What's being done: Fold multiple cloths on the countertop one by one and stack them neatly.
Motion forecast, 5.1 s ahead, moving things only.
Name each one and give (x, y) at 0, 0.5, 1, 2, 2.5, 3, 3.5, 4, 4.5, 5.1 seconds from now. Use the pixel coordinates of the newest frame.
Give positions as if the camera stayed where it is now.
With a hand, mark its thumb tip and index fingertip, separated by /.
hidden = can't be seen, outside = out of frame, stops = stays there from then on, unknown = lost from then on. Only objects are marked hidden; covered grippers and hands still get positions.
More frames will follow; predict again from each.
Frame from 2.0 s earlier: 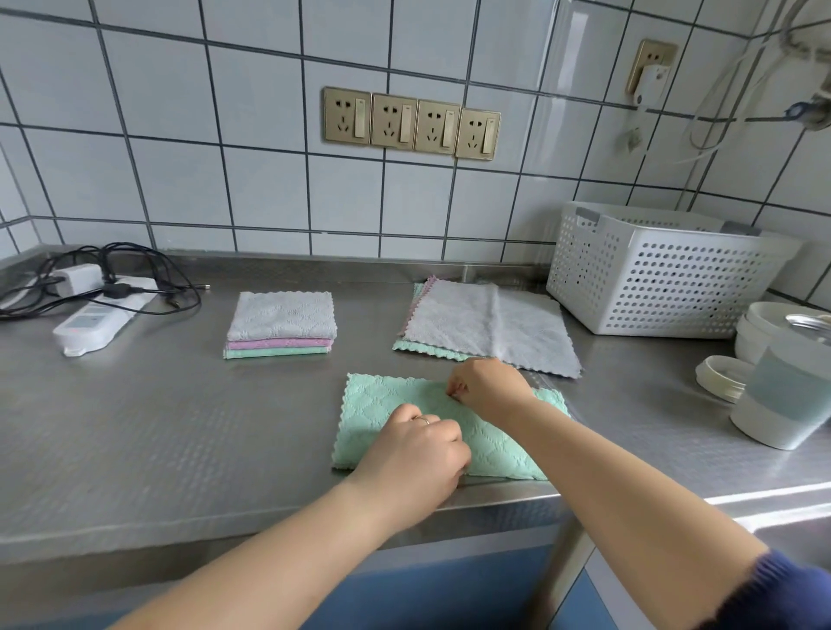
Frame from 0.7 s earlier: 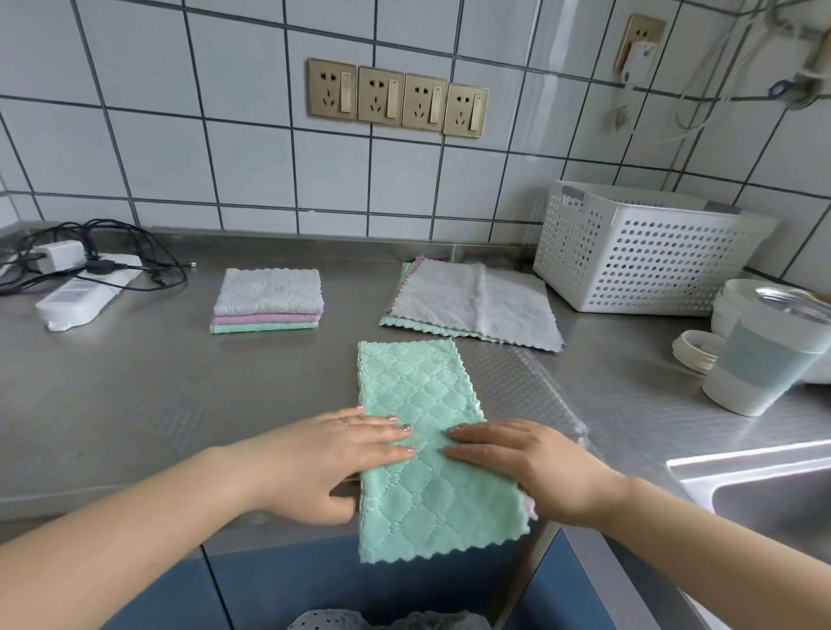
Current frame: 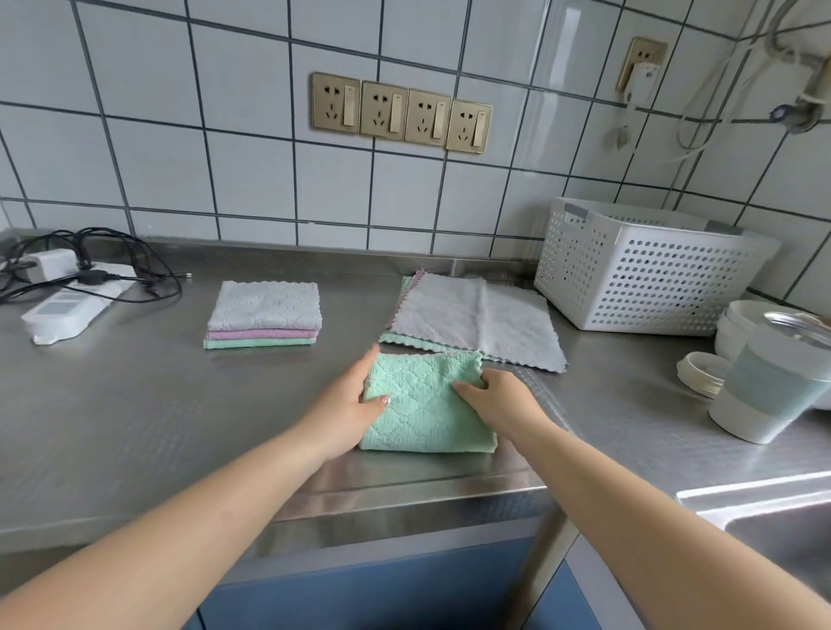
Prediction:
green cloth with pink reverse: (426, 403) (426, 403) (416, 404) (424, 388) (297, 309) (271, 295) (273, 300) (283, 297) (268, 298) (268, 298)
left hand: (388, 396)/(377, 343) (383, 380)/(374, 347) (399, 392)/(402, 366) (399, 384)/(412, 355) (262, 302)/(270, 276) (241, 286)/(243, 269) (268, 282)/(270, 267) (271, 288)/(273, 278) (408, 322)/(412, 310) (456, 338)/(449, 332)
right hand: (453, 378)/(474, 399) (466, 372)/(473, 390) (418, 400)/(421, 370) (419, 394)/(444, 348) (330, 320)/(334, 293) (301, 296)/(310, 283) (279, 291)/(278, 271) (295, 286)/(297, 273) (460, 318)/(455, 305) (476, 348)/(494, 353)

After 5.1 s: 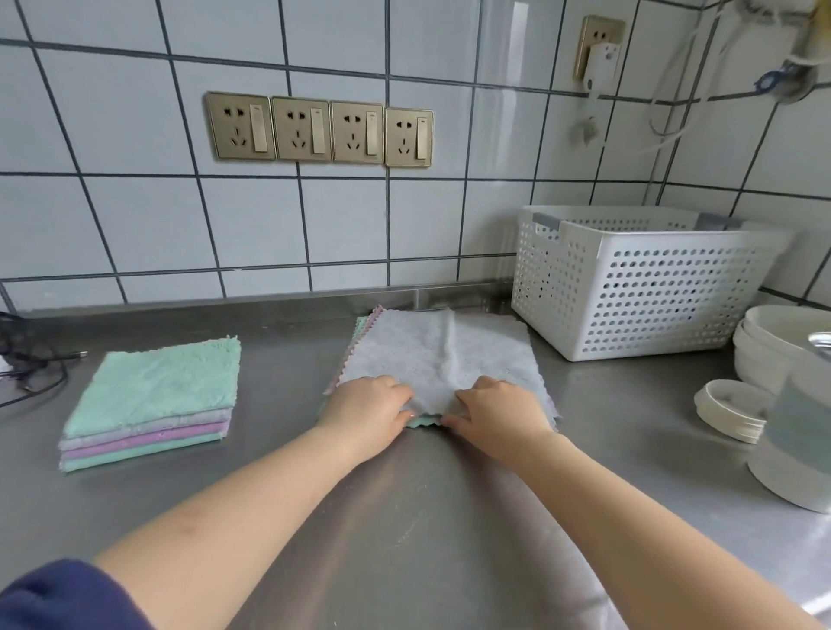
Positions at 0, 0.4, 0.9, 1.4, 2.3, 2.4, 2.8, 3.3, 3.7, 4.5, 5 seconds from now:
purple quilted cloth with gray reverse: (445, 357) (446, 359) (443, 353) (429, 341) (394, 597) (394, 584) (394, 562) (394, 572) (384, 576) (370, 582) (368, 592)
left hand: (415, 402)/(407, 393) (424, 401)/(404, 391) (372, 388)/(388, 386) (337, 351)/(354, 347) (252, 550)/(259, 512) (259, 528)/(266, 489) (267, 493)/(271, 456) (340, 518)/(366, 470) (363, 552)/(360, 485) outside/(403, 627) outside
right hand: (441, 413)/(466, 412) (458, 404)/(459, 417) (518, 394)/(492, 395) (522, 368)/(514, 374) (519, 520)/(553, 542) (516, 508)/(539, 524) (510, 477)/(533, 500) (432, 492)/(430, 440) (378, 564)/(401, 484) (395, 497)/(376, 494) (399, 490)/(381, 492)

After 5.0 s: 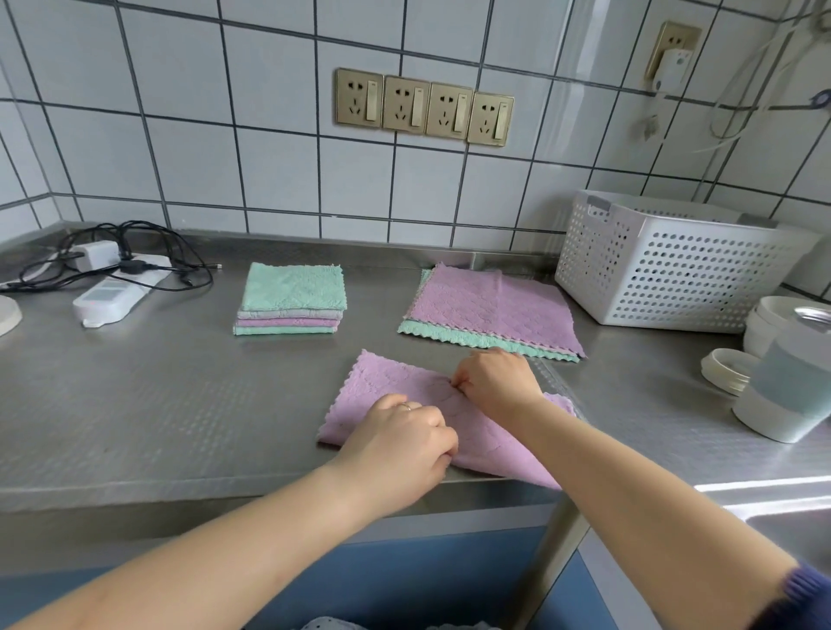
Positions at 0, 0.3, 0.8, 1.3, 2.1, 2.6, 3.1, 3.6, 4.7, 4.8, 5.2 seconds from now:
purple quilted cloth with gray reverse: (448, 418) (456, 445) (447, 451) (449, 444) (440, 406) (437, 400) (448, 401) (440, 402) (431, 398) (428, 391) (340, 311)
left hand: (438, 467)/(436, 477) (387, 435)/(395, 440) (375, 445)/(412, 431) (380, 457)/(429, 442) (414, 408)/(408, 371) (415, 399)/(397, 356) (452, 396)/(440, 363) (456, 409)/(447, 367) (412, 379)/(426, 345) (404, 374)/(417, 338) (310, 294)/(319, 265)
right hand: (464, 376)/(449, 379) (494, 400)/(483, 406) (510, 456)/(477, 432) (520, 479)/(475, 440) (491, 390)/(467, 376) (496, 387)/(475, 379) (496, 394)/(476, 385) (424, 373)/(417, 359) (441, 383)/(456, 355) (438, 376)/(456, 343) (362, 301)/(361, 299)

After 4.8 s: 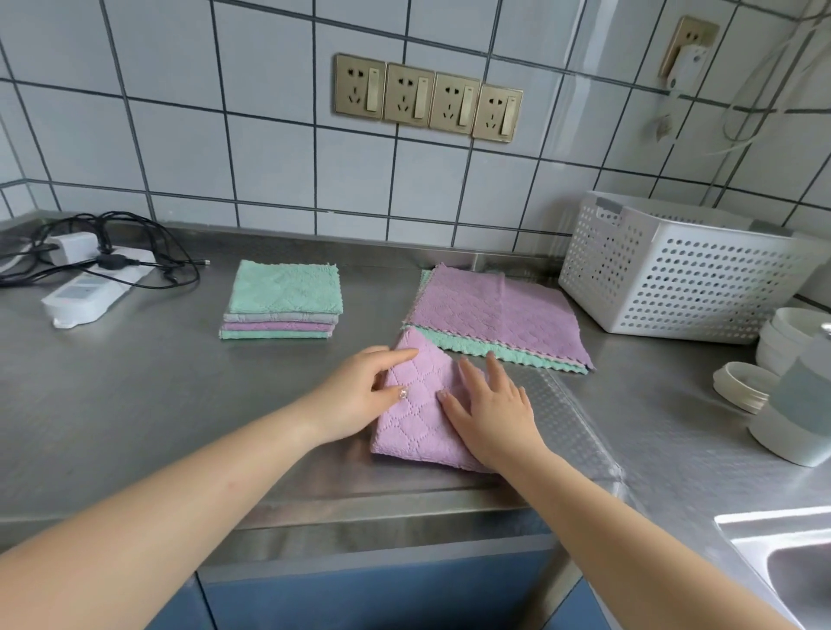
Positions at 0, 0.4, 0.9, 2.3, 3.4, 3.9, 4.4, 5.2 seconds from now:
purple quilted cloth with gray reverse: (428, 405) (334, 316) (291, 272) (298, 282) (284, 280) stops
gray quilted cloth with purple reverse: (500, 313) (500, 313) (500, 313) (500, 313) (503, 306) (501, 300) (502, 291) (451, 454)
left hand: (403, 386)/(417, 347) (302, 296)/(313, 265) (259, 260)/(259, 241) (317, 255)/(306, 230) (460, 319)/(459, 327) (430, 317)/(435, 319) (418, 284)/(435, 294) (351, 445)/(347, 445)
right hand: (440, 388)/(459, 352) (359, 305)/(358, 303) (315, 264)/(318, 253) (335, 267)/(346, 256) (501, 334)/(503, 339) (542, 340)/(527, 329) (575, 335)/(564, 333) (548, 450)/(568, 456)

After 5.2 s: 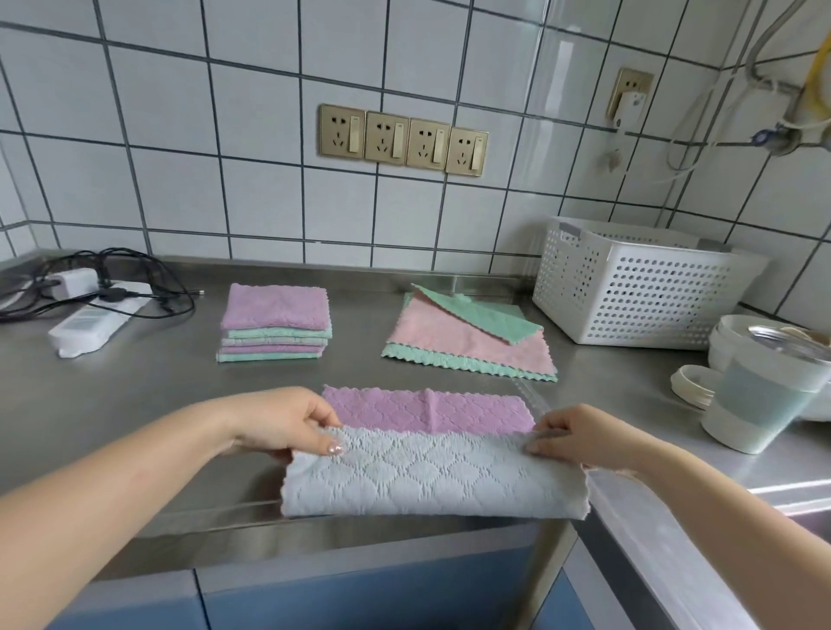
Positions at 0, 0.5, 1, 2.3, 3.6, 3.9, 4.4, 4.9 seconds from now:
gray quilted cloth with purple reverse: (432, 455) (431, 429) (425, 427) (427, 429) (410, 483) (412, 456) (412, 428) (410, 420)
left hand: (342, 451)/(338, 451) (345, 390)/(343, 372) (373, 374)/(380, 345) (424, 483)/(426, 481) (327, 510)/(396, 478) (377, 466)/(402, 456) (382, 426)/(355, 362) (381, 424)/(378, 387)
right hand: (519, 448)/(537, 453) (507, 393)/(524, 400) (474, 375)/(477, 350) (433, 395)/(418, 396) (488, 537)/(446, 464) (466, 481)/(448, 456) (449, 408)/(454, 394) (448, 394)/(445, 368)

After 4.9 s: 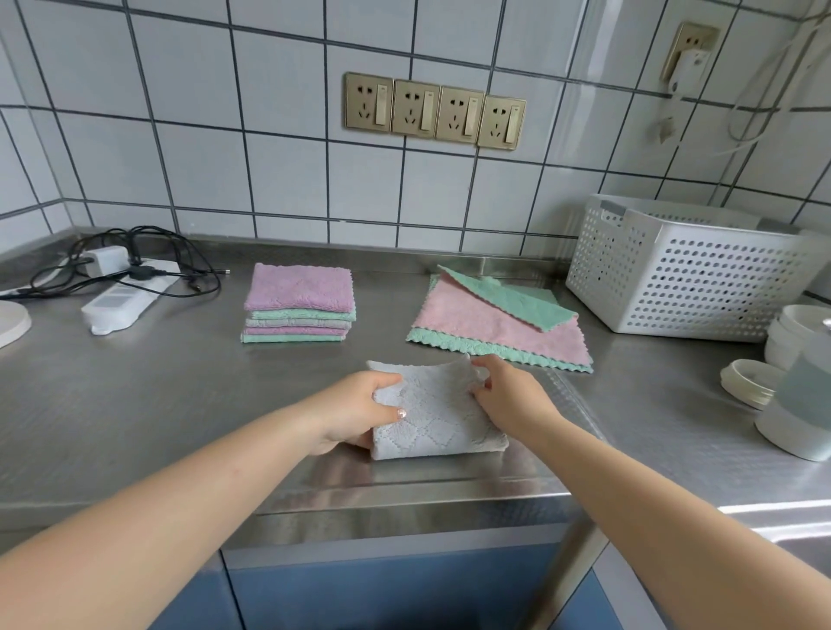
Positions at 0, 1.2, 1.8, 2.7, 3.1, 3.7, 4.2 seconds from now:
gray quilted cloth with purple reverse: (435, 409) (419, 410) (427, 407) (309, 264) (304, 280) (310, 294) (316, 287)
left hand: (405, 412)/(403, 373) (386, 386)/(374, 354) (412, 401)/(411, 356) (284, 252)/(275, 228) (279, 276)/(270, 255) (303, 276)/(307, 266) (309, 267)/(307, 242)
right hand: (476, 383)/(473, 355) (421, 397)/(439, 363) (423, 396)/(440, 363) (339, 262)/(350, 250) (327, 277)/(335, 267) (312, 281)/(314, 271) (322, 268)/(346, 245)

